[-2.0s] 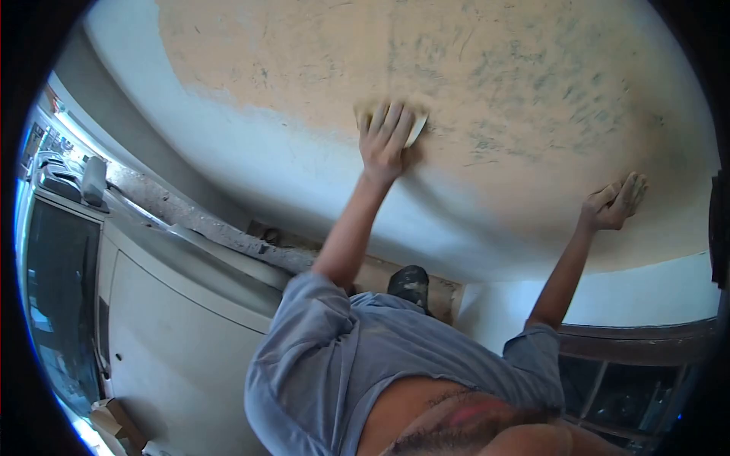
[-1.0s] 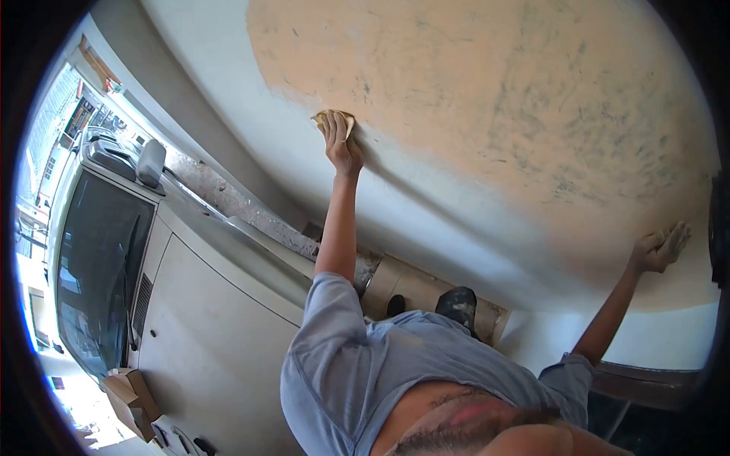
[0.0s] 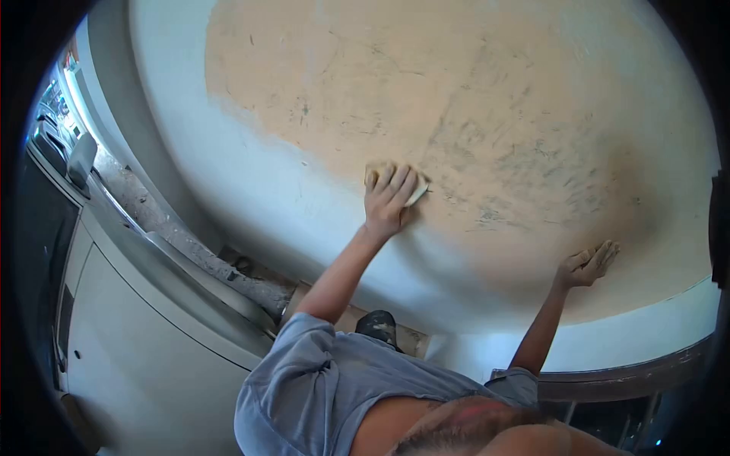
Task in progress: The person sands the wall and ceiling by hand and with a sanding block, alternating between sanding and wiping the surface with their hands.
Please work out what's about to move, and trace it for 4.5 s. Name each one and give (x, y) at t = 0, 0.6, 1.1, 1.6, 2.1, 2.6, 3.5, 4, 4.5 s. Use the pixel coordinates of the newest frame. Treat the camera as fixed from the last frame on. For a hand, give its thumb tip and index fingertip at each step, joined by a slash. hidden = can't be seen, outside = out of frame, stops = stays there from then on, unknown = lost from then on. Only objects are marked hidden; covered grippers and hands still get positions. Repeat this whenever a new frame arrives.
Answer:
folded piece of sandpaper: (398, 181) (464, 192) (459, 238) (449, 216) (557, 109) (509, 114) (442, 127) (509, 148) (605, 207)
left hand: (409, 192)/(413, 174) (475, 203)/(490, 184) (445, 251)/(454, 246) (393, 190)/(391, 177) (384, 117)/(375, 71) (344, 102)/(350, 68) (306, 88)/(303, 52) (366, 132)/(365, 91) (386, 127)/(384, 82)
right hand: (593, 252)/(609, 240) (595, 251)/(610, 239) (477, 264)/(483, 239) (445, 229)/(446, 212) (553, 50)/(575, 22) (514, 39)/(523, 16) (427, 133)/(415, 107) (495, 152)/(488, 132) (586, 203)/(584, 207)

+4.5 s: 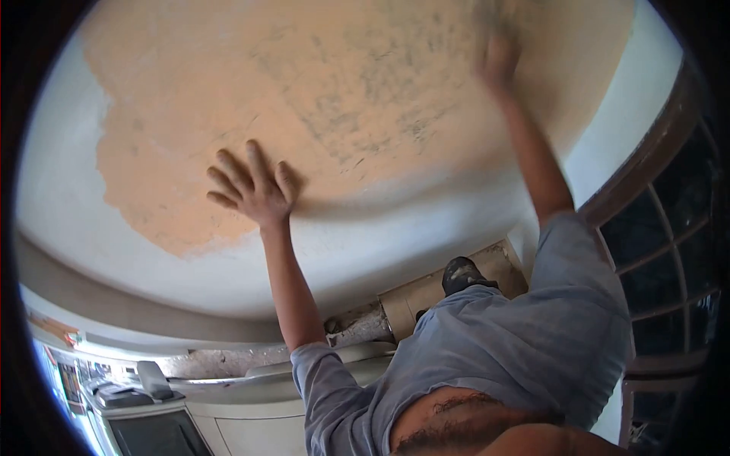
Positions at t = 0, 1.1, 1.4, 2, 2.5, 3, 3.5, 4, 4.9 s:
folded piece of sandpaper: (490, 23) (568, 29) (499, 123) (512, 75) (451, 104) (388, 141) (333, 173) (336, 181) (473, 127)
right hand: (473, 38)/(477, 41) (563, 7)/outside (489, 122)/(485, 107) (494, 76)/(498, 63) (440, 106)/(429, 90) (374, 148)/(364, 137) (326, 175)/(312, 168) (335, 181)/(318, 167) (461, 114)/(461, 91)

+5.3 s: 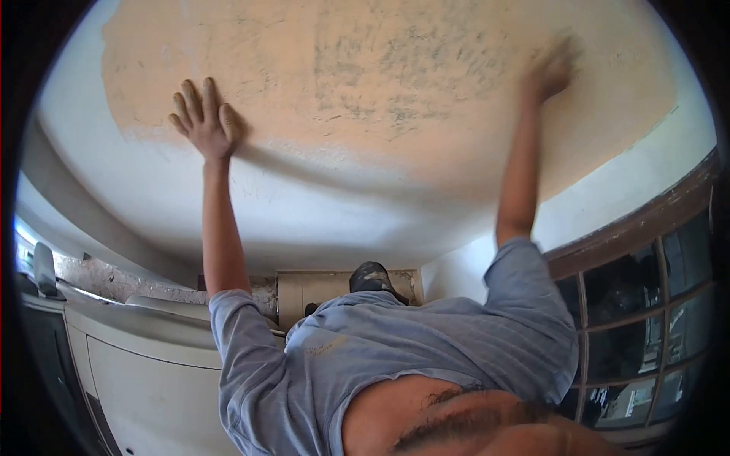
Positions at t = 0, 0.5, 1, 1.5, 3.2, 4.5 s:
folded piece of sandpaper: (553, 59) (504, 48) (458, 204) (422, 287) (245, 156) (163, 136)
left hand: (227, 105)/(208, 79) (274, 97)/(244, 72) (353, 68)/(341, 41) (539, 118)/(551, 115) (262, 157)/(268, 140) (170, 128)/(166, 114)
right hand: (541, 49)/(557, 37) (488, 49)/(501, 30) (441, 286)/(439, 285) (421, 286)/(416, 281) (423, 178)/(432, 155) (498, 123)/(521, 109)

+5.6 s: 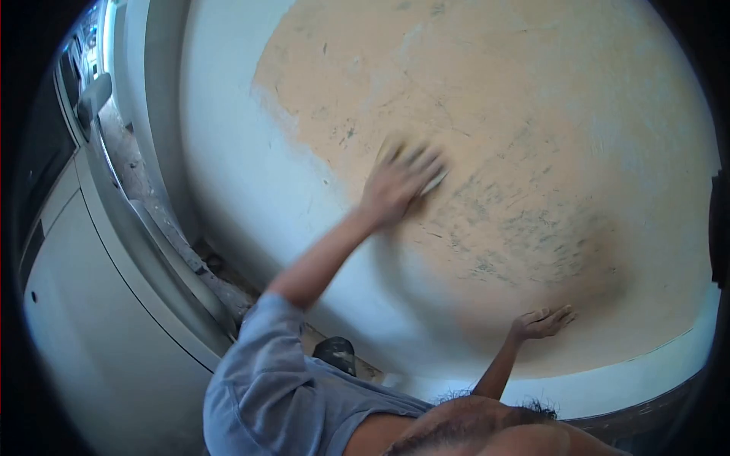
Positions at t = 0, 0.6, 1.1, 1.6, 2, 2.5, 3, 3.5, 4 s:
folded piece of sandpaper: (415, 165) (541, 67) (491, 65) (367, 68) (295, 83) (342, 99) (389, 193) (403, 222) (384, 179)
left hand: (435, 178)/(443, 159) (540, 103)/(561, 78) (471, 114)/(492, 90) (403, 58)/(410, 37) (304, 83)/(309, 70) (355, 106)/(362, 88) (396, 188)/(406, 169) (408, 215)/(419, 192) (397, 168)/(403, 148)

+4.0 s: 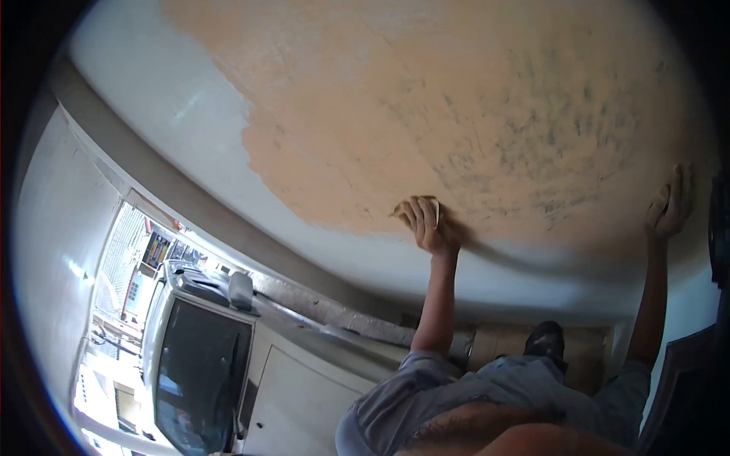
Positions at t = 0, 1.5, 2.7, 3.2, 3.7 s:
folded piece of sandpaper: (417, 211) (471, 224) (317, 209) (318, 204) (408, 190)
left hand: (422, 193)/(405, 181) (484, 208)/(475, 195) (328, 208)/(317, 200) (329, 201)/(317, 194) (427, 191)/(414, 175)
right hand: (671, 188)/(678, 162) (655, 189)/(669, 163) (653, 191)/(668, 164) stops

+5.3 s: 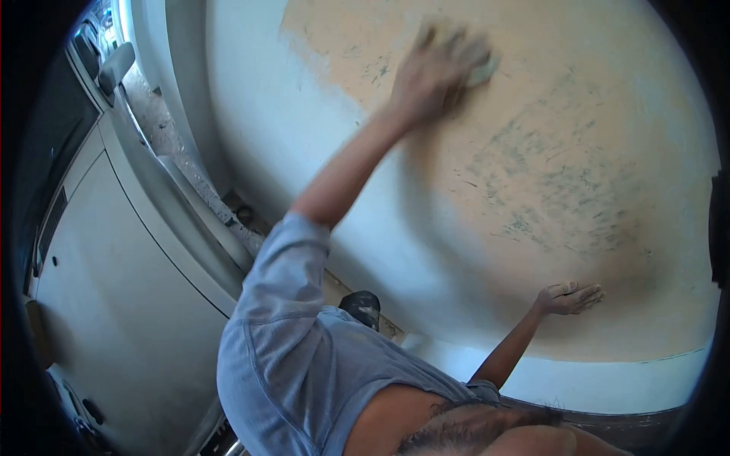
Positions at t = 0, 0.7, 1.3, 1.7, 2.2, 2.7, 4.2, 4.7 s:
folded piece of sandpaper: (461, 55) outside (313, 18) outside (424, 246) (436, 291) (558, 324) (572, 287)
left hand: (474, 79)/(487, 63) (406, 23)/(425, 7) (330, 27)/(332, 12) outside (427, 239)/(421, 240) (423, 10)/outside (421, 295)/(426, 293) (344, 282)/(339, 283)
right hand: (577, 283)/(601, 285) (575, 282)/(599, 284) (578, 285)/(600, 286) (578, 285)/(599, 287) (450, 251)/(450, 232) (440, 294)/(440, 290) (551, 326)/(555, 322) (560, 280)/(577, 275)

